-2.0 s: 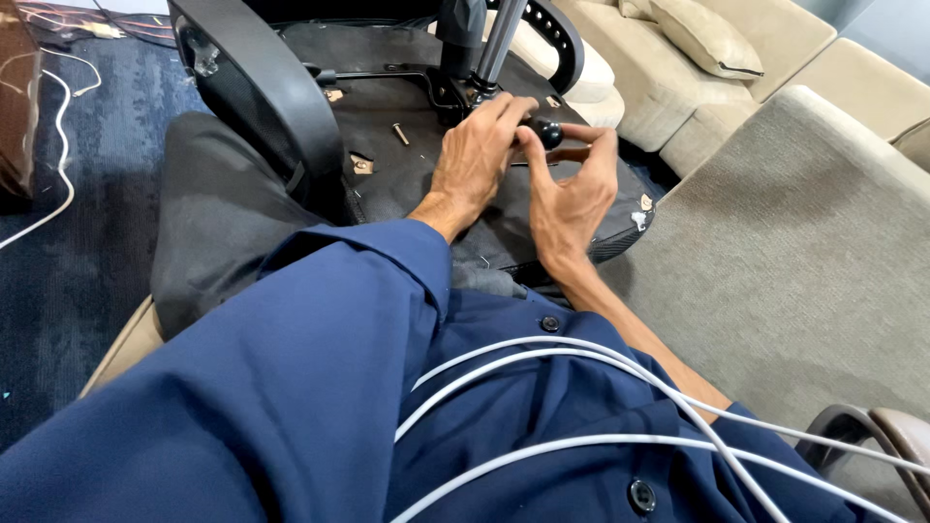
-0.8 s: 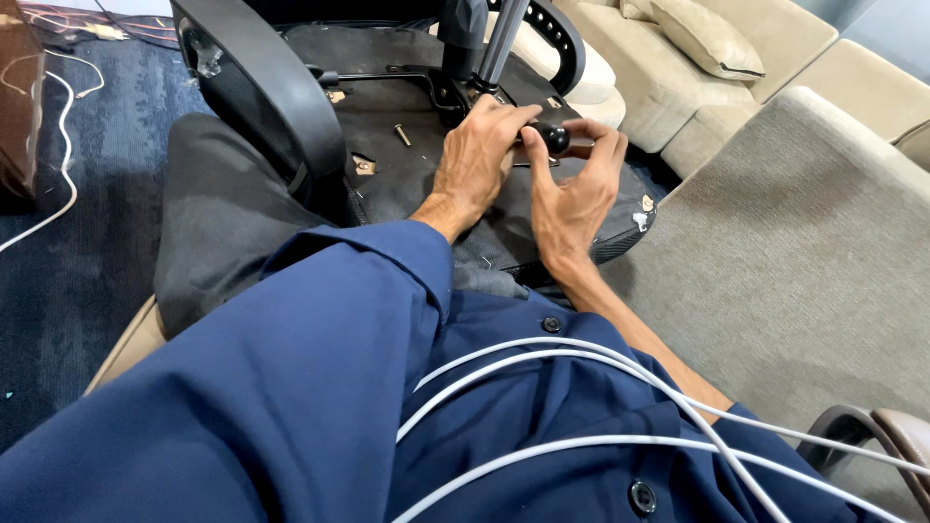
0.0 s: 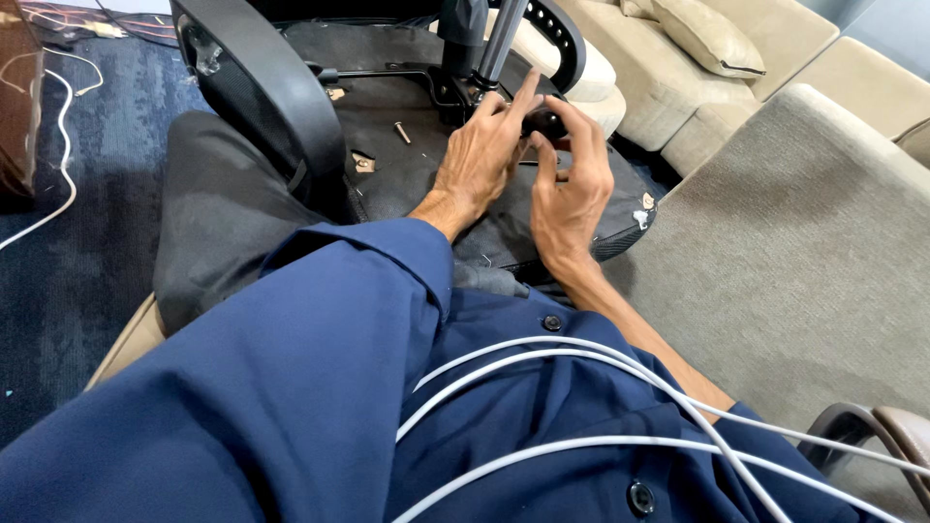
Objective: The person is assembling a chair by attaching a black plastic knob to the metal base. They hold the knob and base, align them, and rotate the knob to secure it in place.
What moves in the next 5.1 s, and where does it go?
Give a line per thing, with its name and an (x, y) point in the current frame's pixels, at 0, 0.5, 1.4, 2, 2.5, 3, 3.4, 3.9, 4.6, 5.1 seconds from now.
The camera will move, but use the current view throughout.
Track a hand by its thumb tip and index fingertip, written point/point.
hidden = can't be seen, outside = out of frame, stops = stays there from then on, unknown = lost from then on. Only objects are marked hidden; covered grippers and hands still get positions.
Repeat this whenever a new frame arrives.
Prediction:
left hand: (523, 140)/(532, 69) (519, 135)/(532, 93) (520, 134)/(534, 97) (528, 134)/(536, 103) (524, 140)/(535, 96) (523, 145)/(533, 91) (524, 139)/(537, 89) (526, 138)/(542, 82) (534, 137)/(533, 95) (531, 140)/(529, 96)
right hand: (533, 134)/(554, 99) (536, 134)/(565, 93) (531, 130)/(575, 129) (530, 131)/(577, 126) (532, 129)/(574, 133) (524, 138)/(566, 129) (539, 134)/(564, 101) (539, 135)/(563, 101) (532, 136)/(569, 122) (534, 134)/(566, 111)

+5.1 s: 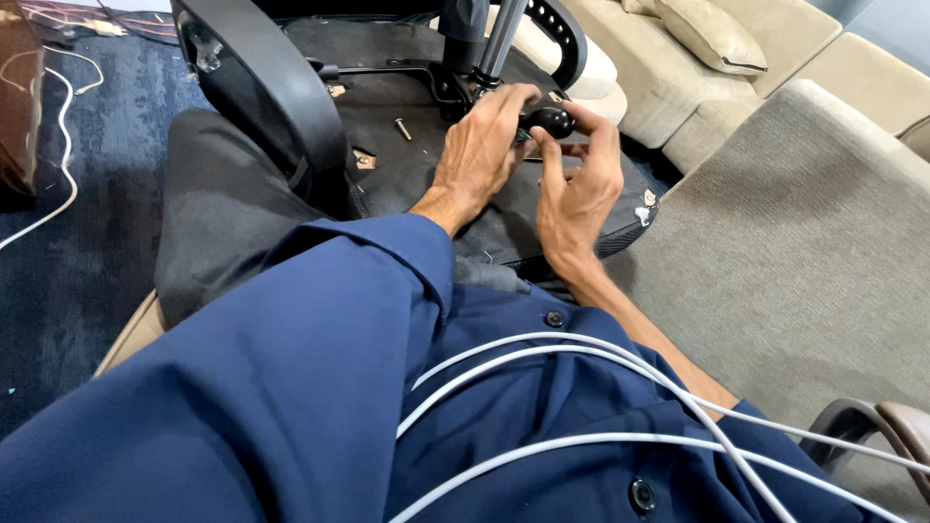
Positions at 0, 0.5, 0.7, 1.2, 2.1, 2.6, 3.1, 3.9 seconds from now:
right hand: (535, 133)/(567, 109) (544, 129)/(570, 99) (534, 131)/(572, 131) (535, 128)/(574, 129) (542, 128)/(562, 100) (545, 133)/(575, 97) (537, 129)/(571, 81) (529, 131)/(567, 115)

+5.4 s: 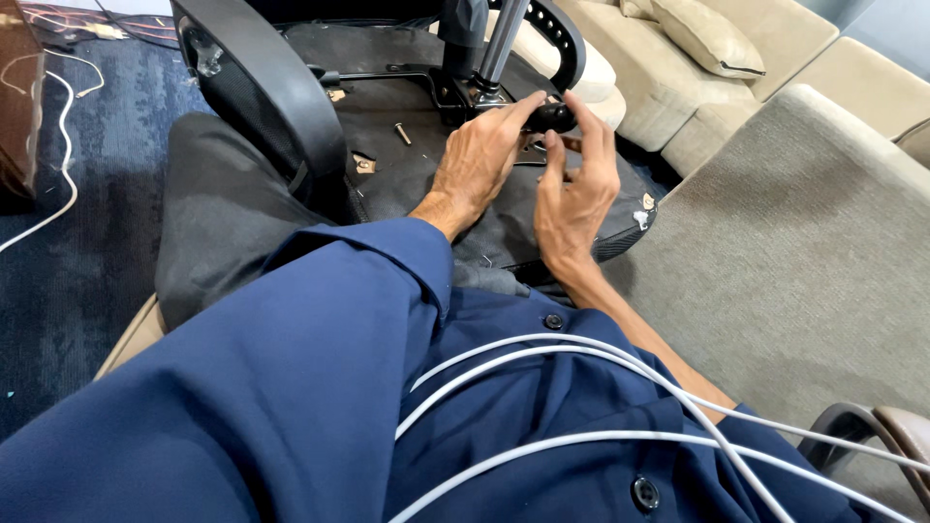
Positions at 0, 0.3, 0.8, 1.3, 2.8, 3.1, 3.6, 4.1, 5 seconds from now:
black knob-like handle with metal shaft: (551, 118) (556, 135) (555, 135) (557, 131) (557, 116) (558, 137) (558, 126) (554, 145) (532, 146)
left hand: (527, 133)/(538, 89) (533, 141)/(537, 106) (527, 139)/(539, 103) (528, 143)/(542, 94) (516, 137)/(544, 77) (525, 137)/(542, 98) (523, 135)/(517, 104) (530, 122)/(531, 134) (515, 121)/(531, 131)
right hand: (546, 129)/(572, 90) (538, 128)/(576, 135) (535, 134)/(572, 134) (538, 133)/(576, 121) (548, 130)/(574, 93) (539, 128)/(580, 136) (542, 120)/(578, 113) (527, 141)/(565, 131) (540, 132)/(541, 163)

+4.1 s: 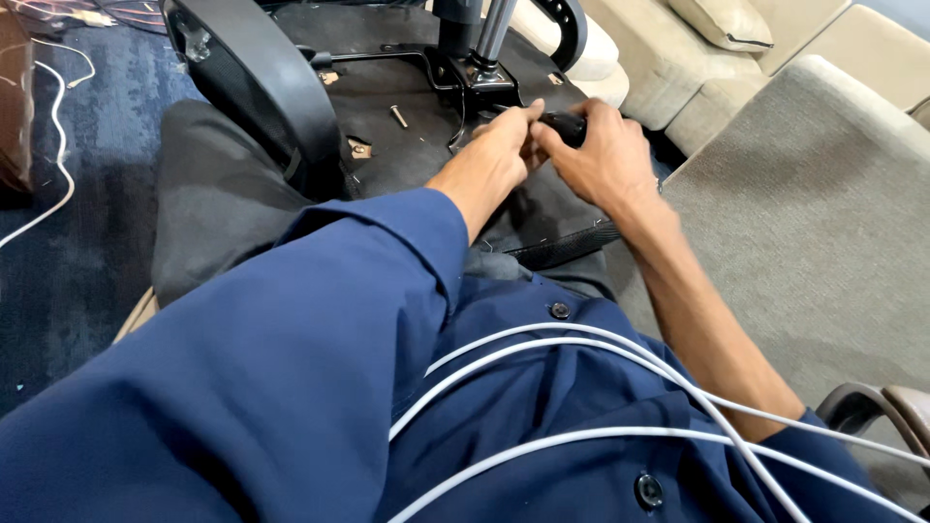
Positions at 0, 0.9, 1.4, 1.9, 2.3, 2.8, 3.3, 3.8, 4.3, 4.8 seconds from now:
black knob-like handle with metal shaft: (562, 128) (539, 129) (554, 118) (556, 120) (554, 133) (540, 127) (555, 128) (559, 123) (556, 121) (549, 121)
left hand: (537, 104)/(538, 116) (522, 103)/(538, 114) (528, 96)/(522, 124) (534, 97)/(529, 116) (531, 107)/(540, 118) (524, 106)/(538, 117) (526, 96)/(526, 126) (538, 91)/(527, 122) (526, 96)/(516, 121) (526, 107)/(534, 119)
right hand: (535, 123)/(574, 112) (548, 114)/(549, 146) (529, 115)/(554, 102) (547, 100)/(553, 122) (562, 97)/(539, 143) (543, 109)/(556, 168) (531, 122)/(557, 113) (539, 119)/(572, 133) (530, 127)/(559, 101) (554, 102)/(569, 154)

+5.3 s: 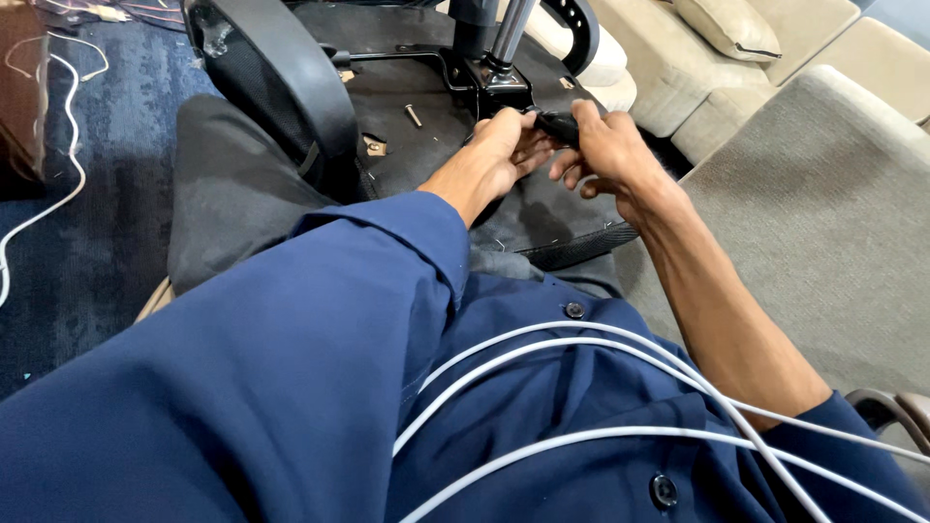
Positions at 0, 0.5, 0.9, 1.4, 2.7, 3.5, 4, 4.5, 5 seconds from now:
left hand: (534, 111)/(542, 121) (533, 107)/(543, 118) (547, 102)/(540, 128) (545, 113)/(544, 128) (543, 104)/(549, 132) (550, 111)/(552, 125) stops
right hand: (579, 104)/(564, 140) (572, 101)/(559, 147) (541, 124)/(562, 116) (558, 128)/(572, 137) (561, 121)/(577, 145) (569, 106)/(579, 167) (581, 104)/(572, 161) (576, 110)/(575, 138) (566, 115)/(578, 162)

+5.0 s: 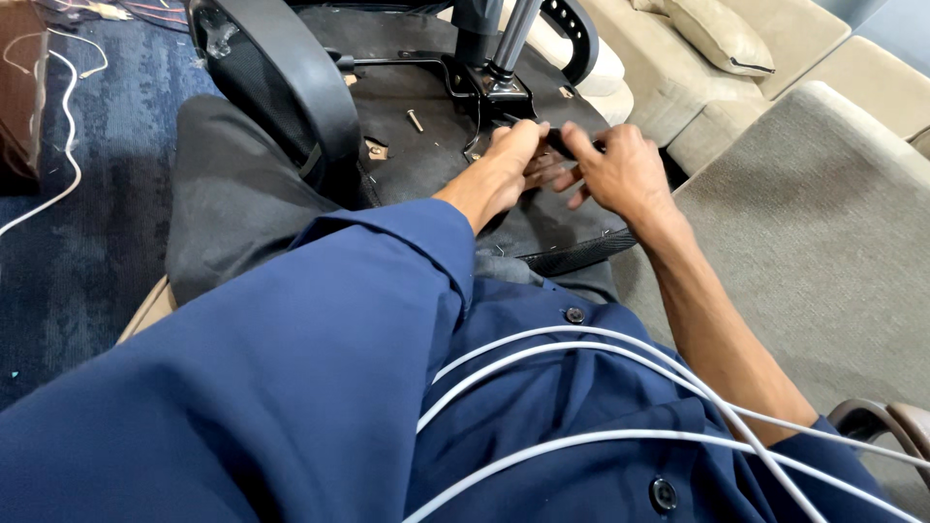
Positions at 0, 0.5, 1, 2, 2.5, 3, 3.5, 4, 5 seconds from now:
right hand: (565, 124)/(576, 169) (556, 151)/(571, 167) (544, 134)/(583, 120) (579, 125)/(568, 176) (588, 117)/(554, 179) (570, 117)/(571, 165) (565, 128)/(575, 160) (562, 139)/(579, 149) (549, 150)/(583, 156)

